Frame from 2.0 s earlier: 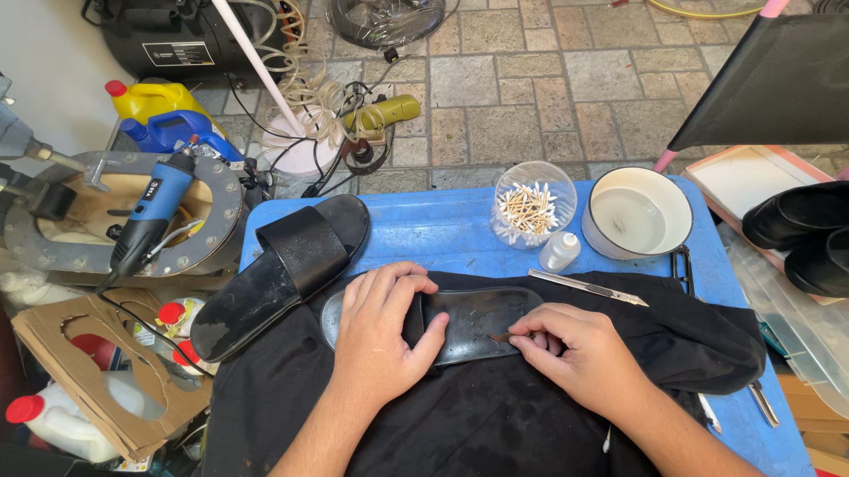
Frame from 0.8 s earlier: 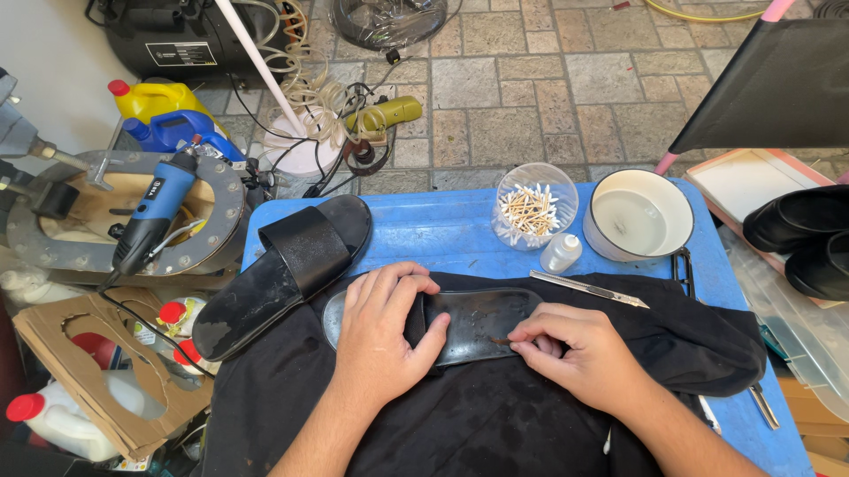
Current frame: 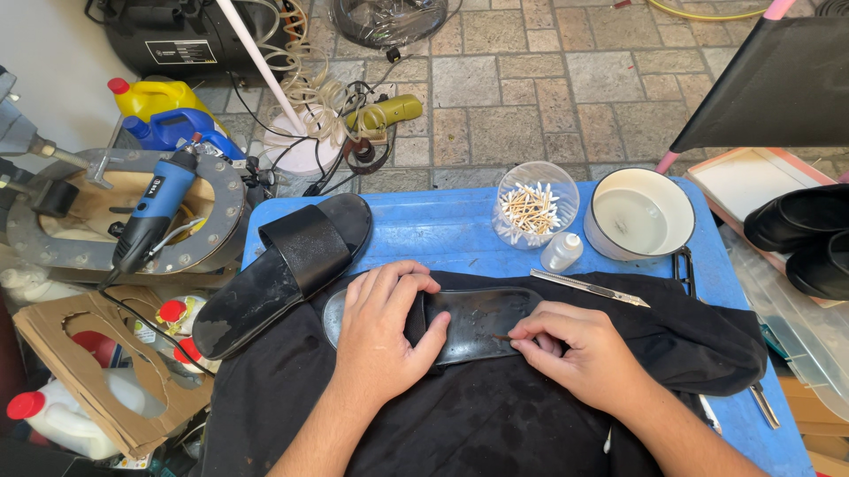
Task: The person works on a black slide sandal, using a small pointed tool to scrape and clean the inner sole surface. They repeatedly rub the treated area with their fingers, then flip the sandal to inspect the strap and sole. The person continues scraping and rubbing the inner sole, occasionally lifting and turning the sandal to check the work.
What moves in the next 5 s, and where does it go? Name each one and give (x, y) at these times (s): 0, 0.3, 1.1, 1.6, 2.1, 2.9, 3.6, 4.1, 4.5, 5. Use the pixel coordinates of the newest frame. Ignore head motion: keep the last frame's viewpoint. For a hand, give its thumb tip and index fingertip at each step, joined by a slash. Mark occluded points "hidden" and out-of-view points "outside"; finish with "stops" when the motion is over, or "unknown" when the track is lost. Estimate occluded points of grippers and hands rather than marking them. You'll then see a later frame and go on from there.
small pointed metal scraper: (505, 338) (503, 344) (556, 313) (538, 305) (532, 306) (533, 315) (540, 323) (537, 308) (535, 306) (556, 313)
right hand: (518, 349)/(517, 339) (521, 356)/(516, 346) (561, 323)/(555, 294) (546, 316)/(541, 295) (540, 315)/(538, 299) (545, 322)/(542, 305) (553, 331)/(544, 316) (543, 319)/(539, 296) (542, 314)/(542, 292) (559, 319)/(551, 282)

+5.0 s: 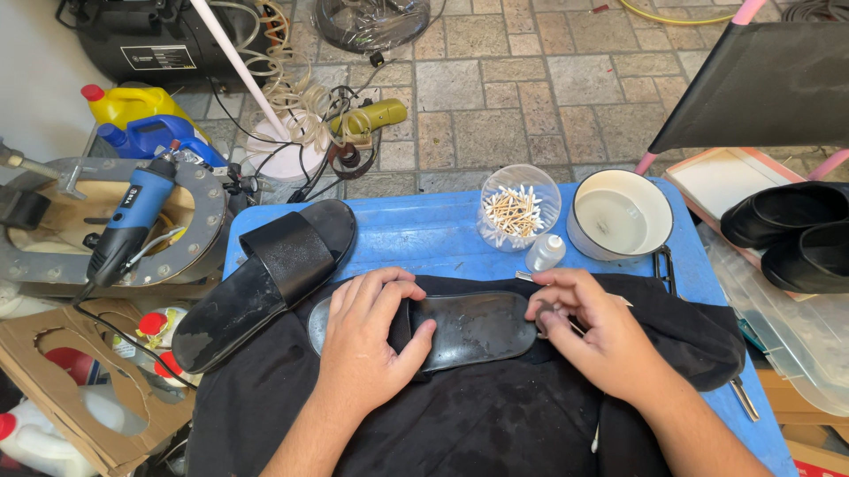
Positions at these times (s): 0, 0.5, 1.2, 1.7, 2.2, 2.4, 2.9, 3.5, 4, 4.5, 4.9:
black slide sandal: (423, 331) (422, 332) (422, 333) (423, 333) (423, 333) (423, 333) (427, 338) (448, 378) stops
small pointed metal scraper: (543, 315) (521, 310) (518, 314) (521, 317) (523, 315) (519, 314) (554, 338) hidden hidden hidden hidden
left hand: (429, 328)/(416, 297) (427, 328)/(414, 297) (425, 323)/(415, 296) (426, 322)/(414, 295) (425, 323)/(416, 296) (427, 323)/(416, 296) (415, 338)/(426, 298) (451, 350)/(428, 302) (451, 349)/(433, 310) stops
right hand: (546, 321)/(537, 284) (530, 323)/(531, 311) (525, 328)/(528, 318) (526, 331)/(531, 325) (529, 327)/(532, 318) (527, 327)/(528, 315) (563, 342)/(569, 332) (509, 401)/(496, 367) (502, 401)/(502, 374) (499, 394)/(503, 374) (484, 379)/(507, 373)

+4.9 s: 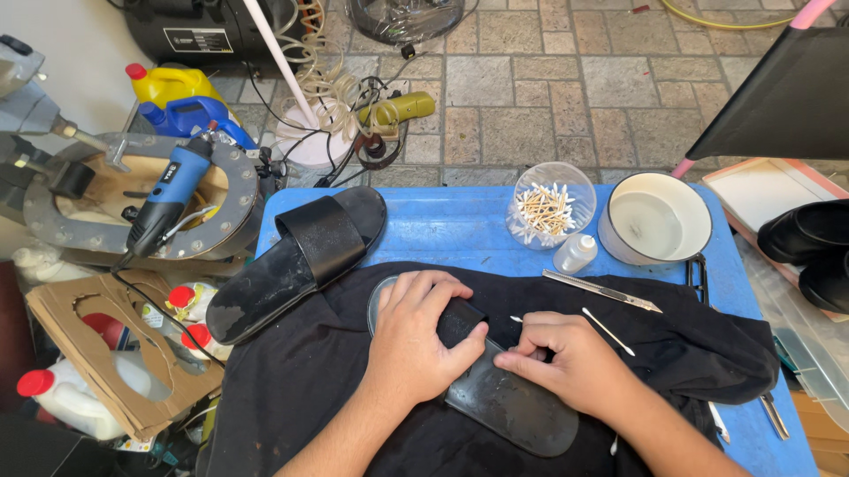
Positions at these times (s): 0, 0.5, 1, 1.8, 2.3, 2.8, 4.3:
black slide sandal: (472, 363) (471, 360) (470, 359) (473, 355) (471, 351) (472, 330) (469, 325)
left hand: (480, 332)/(464, 297) (478, 327)/(463, 293) (477, 325)/(460, 293) (474, 315)/(452, 290) (474, 315)/(452, 289) (463, 299)/(439, 277) (470, 297)/(445, 271)
right hand: (506, 368)/(529, 363) (503, 362)/(530, 360) (498, 354)/(531, 354) (517, 358)/(521, 337) (516, 361)/(519, 338) (530, 349)/(515, 307) (520, 379)/(515, 311)

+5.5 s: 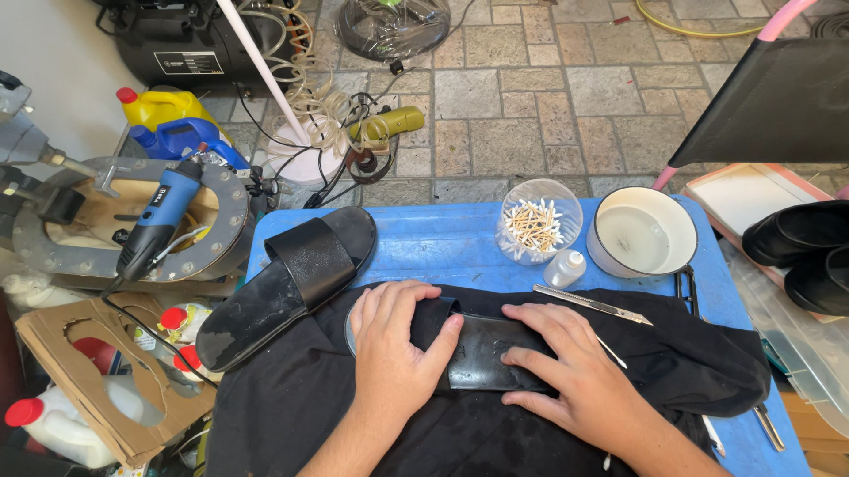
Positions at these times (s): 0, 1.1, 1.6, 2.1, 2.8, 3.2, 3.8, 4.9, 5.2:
black slide sandal: (460, 348) (460, 350) (463, 348) (422, 366) (430, 372) (428, 369) (426, 371) (433, 370) (434, 368)
left hand: (457, 320)/(434, 295) (457, 321)/(445, 296) (459, 325)/(454, 297) (409, 324)/(404, 312) (406, 330)/(408, 330) (408, 329)/(410, 331) (409, 330)/(412, 328) stops
right hand: (507, 405)/(506, 354) (501, 441)/(482, 361) (508, 432)/(505, 360) (492, 388)/(491, 347) (464, 348)/(460, 328) (463, 345)/(458, 328) (473, 335)/(466, 318) (495, 349)/(490, 328) (491, 361)/(483, 341)

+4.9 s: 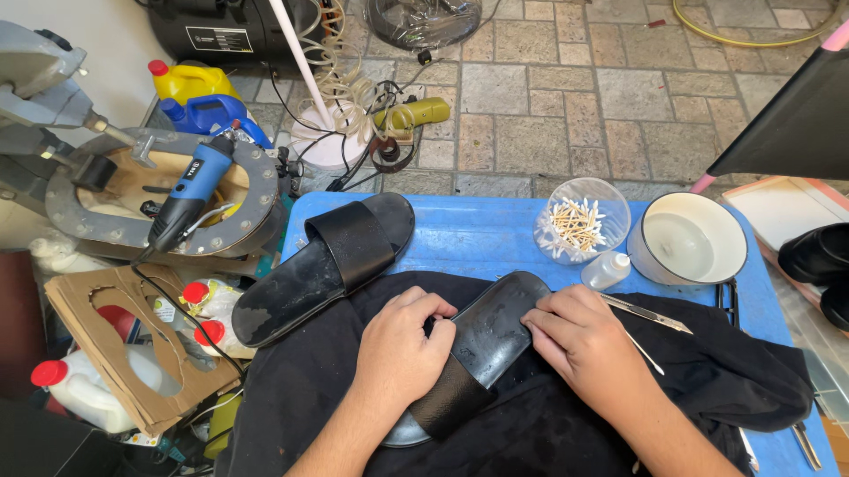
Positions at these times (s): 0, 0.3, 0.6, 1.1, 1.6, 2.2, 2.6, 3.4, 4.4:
right hand: (528, 343)/(525, 322) (524, 355)/(517, 334) (514, 364)/(508, 340) (523, 349)/(519, 327) (533, 345)/(527, 322) (514, 371)/(507, 350) (513, 379)/(504, 358) (516, 382)/(505, 360) (527, 358)/(515, 334)

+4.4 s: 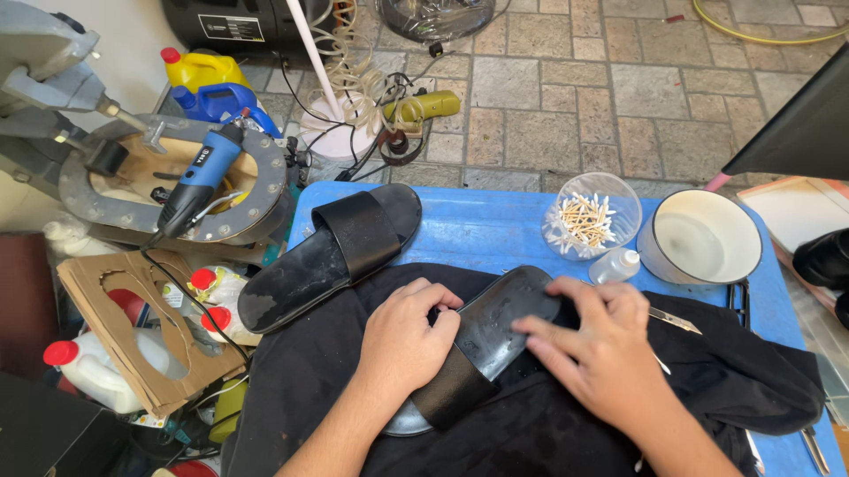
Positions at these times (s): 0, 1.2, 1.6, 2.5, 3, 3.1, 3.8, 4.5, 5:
black slide sandal: (471, 350) (470, 349) (467, 346) (461, 344) (460, 348) (461, 346) (456, 342) (527, 307) (516, 296)
left hand: (449, 310)/(455, 307) (445, 310)/(452, 304) (442, 311)/(450, 305) (531, 359)/(531, 322) (537, 347)/(530, 339) (537, 350)/(529, 348) (496, 401)/(421, 301) (477, 316)/(461, 248) (502, 335)/(491, 302)
right hand: (532, 349)/(521, 325) (536, 347)/(522, 322) (560, 348)/(545, 315) (560, 360)/(555, 304) (560, 363)/(553, 305) (560, 362)/(552, 304) (552, 365)/(543, 316) (567, 368)/(556, 307) (543, 379)/(545, 310)

